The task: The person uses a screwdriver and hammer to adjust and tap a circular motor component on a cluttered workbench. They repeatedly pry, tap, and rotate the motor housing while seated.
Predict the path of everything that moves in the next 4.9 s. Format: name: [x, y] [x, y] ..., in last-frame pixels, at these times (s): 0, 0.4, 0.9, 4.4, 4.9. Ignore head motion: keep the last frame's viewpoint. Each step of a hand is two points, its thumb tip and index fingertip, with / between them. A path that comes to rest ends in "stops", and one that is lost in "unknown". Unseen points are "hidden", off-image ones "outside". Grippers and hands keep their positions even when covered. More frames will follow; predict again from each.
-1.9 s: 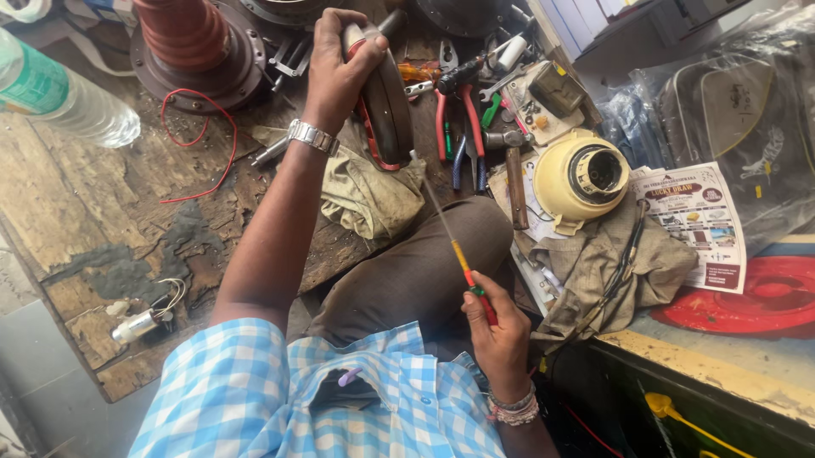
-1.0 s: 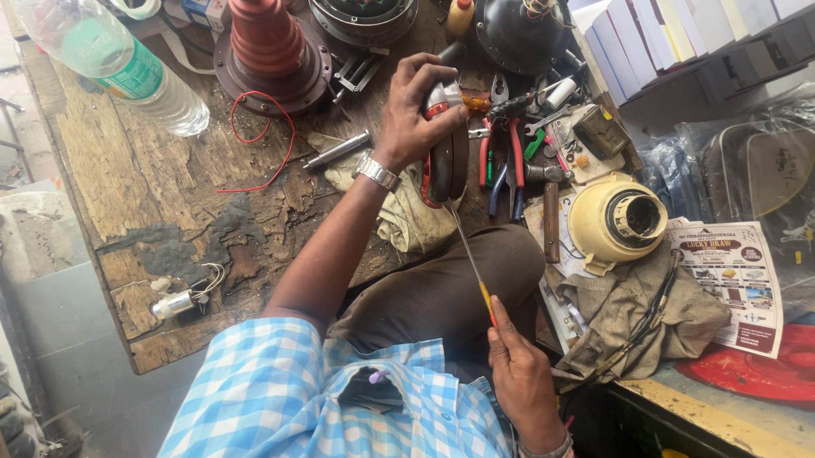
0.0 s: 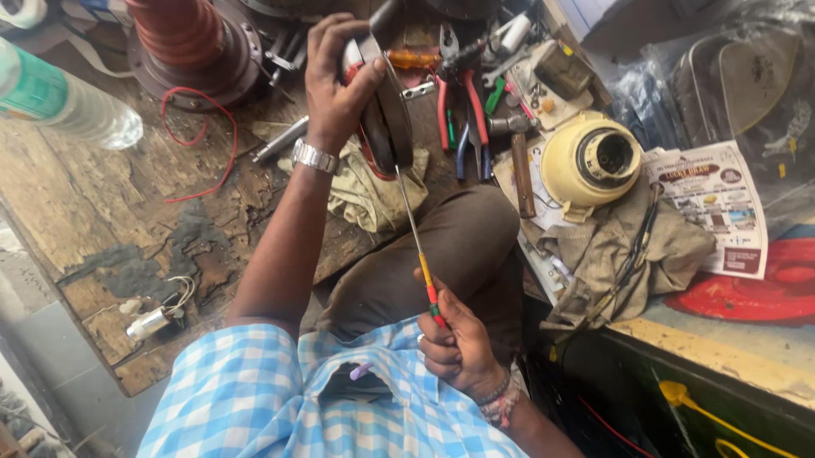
round brown fan motor housing: [379, 109] [370, 102] [366, 90] hidden [356, 50]
long red and yellow screwdriver: [423, 261] [412, 269] [423, 254] [390, 203] [452, 205]
left hand: [381, 64]/[365, 29] [365, 50]/[353, 19] [355, 19]/[356, 15] unknown
right hand: [450, 293]/[420, 273] [438, 305]/[420, 280] [432, 289]/[432, 260] [411, 222]/[380, 214] [453, 252]/[462, 226]

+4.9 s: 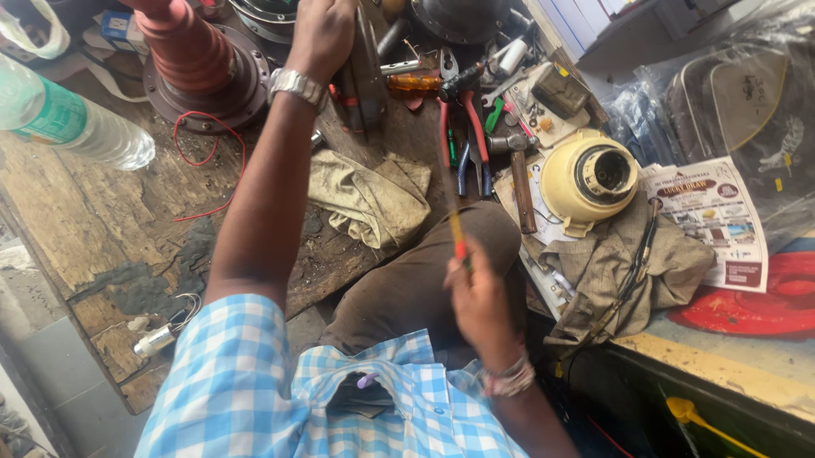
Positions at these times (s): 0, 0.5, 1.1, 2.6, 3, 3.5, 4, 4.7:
round brown fan motor housing: [360, 74] [358, 103] [336, 143] [366, 156] [363, 160] [364, 159] [379, 153] [386, 161]
long red and yellow screwdriver: [455, 221] [513, 94] [502, 79] stops
left hand: outside [363, 71]/[353, 17] [288, 131]/[274, 88] [368, 229]/[305, 143] [380, 232]/[308, 163] [312, 146]/[298, 124] [391, 164]/[332, 93] [413, 190]/[358, 104]
right hand: [456, 268]/[464, 242] [501, 138]/[516, 107] [420, 126]/[418, 124] [445, 109]/[408, 127] [434, 123]/[411, 128] [407, 141]/[409, 130] [397, 211]/[429, 165] [484, 106]/[500, 89]

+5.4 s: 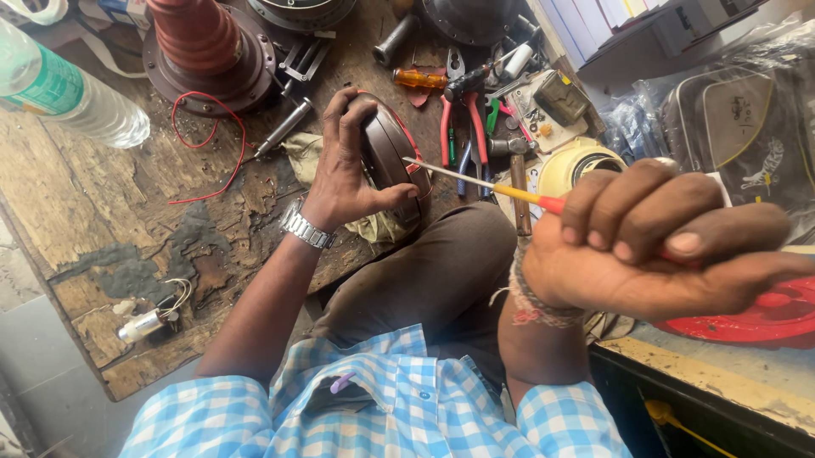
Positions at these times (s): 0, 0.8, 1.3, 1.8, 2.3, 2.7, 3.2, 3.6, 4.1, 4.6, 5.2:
round brown fan motor housing: [390, 162] [391, 159] [388, 162] [395, 155] [388, 154] [386, 155] [392, 159] [391, 161] [389, 164] [393, 158] [364, 114]
long red and yellow screwdriver: [512, 192] [470, 190] [450, 170] [446, 193] [484, 195] [470, 157] [431, 135] [440, 101] [450, 57] [419, 104] [487, 224]
left hand: [413, 195]/[373, 102] [414, 192]/[377, 102] [412, 195]/[374, 106] [412, 187]/[377, 100] [413, 181]/[354, 87] [410, 193]/[349, 91] [414, 195]/[354, 94] [406, 186]/[385, 106] [402, 199]/[362, 104] [413, 185]/[374, 92] [355, 87]/[329, 47]
right hand: [793, 275]/[680, 236] [606, 294]/[559, 241] [611, 146]/[562, 206] [666, 160]/[612, 176] [670, 246]/[615, 244] [645, 203]/[589, 215] [568, 148]/[529, 169] [402, 92]/[405, 127] outside/[548, 3] [557, 67]/[525, 104] [616, 290]/[575, 293]

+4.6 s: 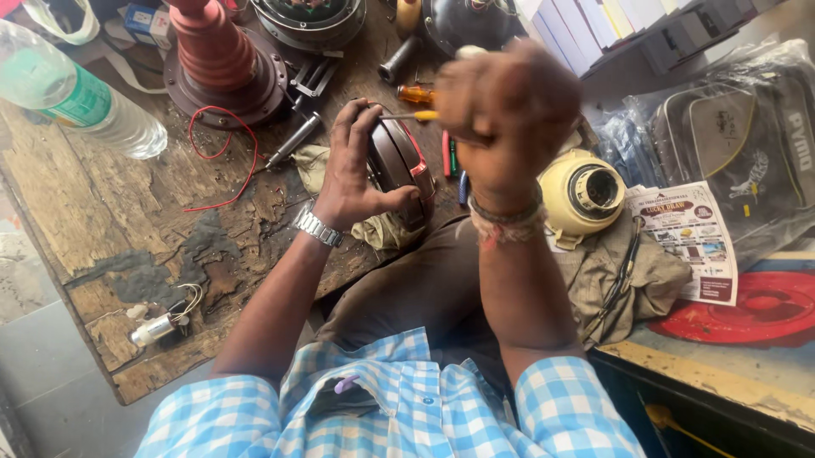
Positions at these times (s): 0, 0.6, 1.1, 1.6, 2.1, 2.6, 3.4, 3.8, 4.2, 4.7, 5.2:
round brown fan motor housing: [397, 169] [369, 128] [374, 130] [373, 130] [398, 151] [375, 130] [367, 124] [364, 117] [373, 125] [400, 138] [412, 177]
long red and yellow screwdriver: [425, 116] [486, 227] [475, 212] [469, 211] [470, 223] [483, 236] [456, 222] [456, 230] [463, 255] [425, 255] [423, 283]
left hand: [416, 195]/[380, 107] [361, 103]/[336, 66] [372, 109]/[346, 63] [370, 108]/[343, 64] [410, 161]/[375, 79] [370, 103]/[345, 62] [350, 87]/[336, 56] [337, 79]/[325, 59] [356, 98]/[336, 62] [415, 134]/[403, 74] [451, 200]/[449, 178]
right hand: [552, 82]/[523, 116] [611, 290]/[573, 295] [588, 287]/[554, 289] [591, 285]/[556, 290] [535, 230]/[514, 244] [566, 304]/[552, 310] [541, 293]/[517, 293] [522, 304]/[506, 305] [486, 293]/[486, 264] [439, 287]/[435, 264] [438, 316]/[442, 283]

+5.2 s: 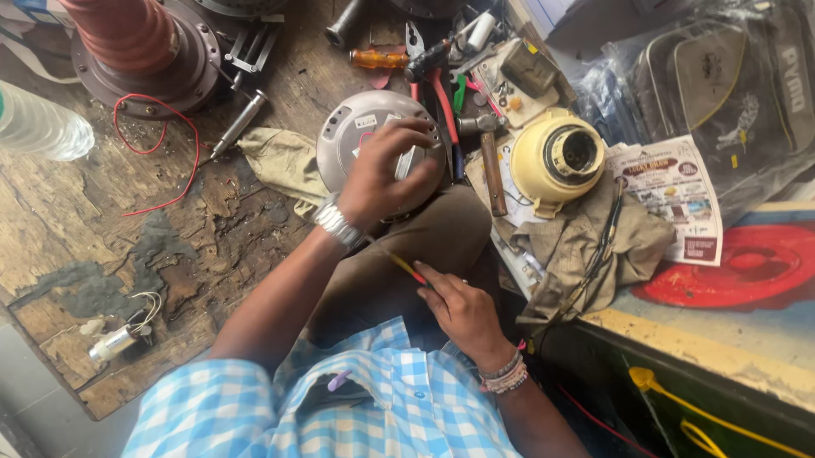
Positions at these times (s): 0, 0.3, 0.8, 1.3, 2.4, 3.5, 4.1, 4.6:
round brown fan motor housing: [378, 153] [387, 152] [372, 146] [326, 153] [354, 138] [338, 120] [338, 111] [334, 106]
long red and yellow screwdriver: [401, 263] [430, 266] [457, 237] [421, 240] [428, 263] [433, 91] stops
black-handled screwdriver: [447, 47] [447, 47] [447, 47] [447, 47] [447, 47] hidden [467, 89] [466, 183]
left hand: [423, 174]/[419, 151] [367, 174]/[335, 94] [363, 135]/[335, 88] [291, 145]/[282, 93] [323, 129]/[308, 79] [355, 114]/[298, 67] [341, 128]/[276, 92] [352, 93]/[333, 36]
right hand: [419, 296]/[420, 262] [433, 297]/[439, 268] [454, 279]/[459, 255] [457, 277]/[465, 252] [475, 303]/[474, 259] [419, 57]/[435, 35] [470, 105]/[476, 86] [480, 202]/[490, 187]

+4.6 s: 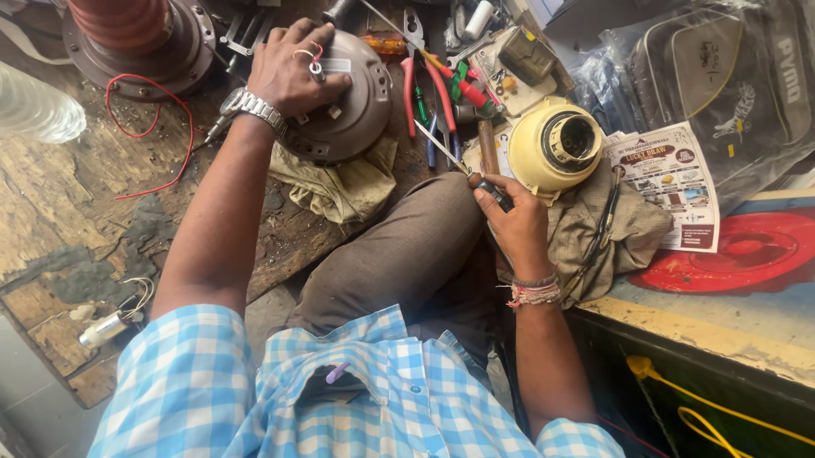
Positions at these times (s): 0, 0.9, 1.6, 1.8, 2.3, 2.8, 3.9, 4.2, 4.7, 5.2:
round brown fan motor housing: [331, 95] [309, 110] [307, 109] [307, 108] [312, 110] [310, 105] [313, 106] [314, 101] [314, 100] [309, 95]
black-handled screwdriver: [463, 169] [450, 163] [443, 161] [443, 150] [442, 150] [442, 139] [447, 144] [444, 148] [432, 172] [434, 157]
left hand: [349, 81]/[330, 25] [321, 94]/[279, 46] [314, 85]/[277, 40] [315, 86]/[277, 41] [317, 91]/[288, 39] [316, 92]/[285, 41] [323, 87]/[289, 40] [319, 80]/[284, 41] [318, 81]/[281, 39] [313, 76]/[269, 31]
right hand: [478, 192]/[487, 177] [463, 177]/[467, 168] [461, 164]/[455, 172] [449, 163]/[458, 146] [445, 155]/[460, 155] [443, 152]/[458, 152] [456, 164]/[459, 140] [453, 169]/[463, 149] [432, 184]/[445, 178] [451, 154]/[445, 174]

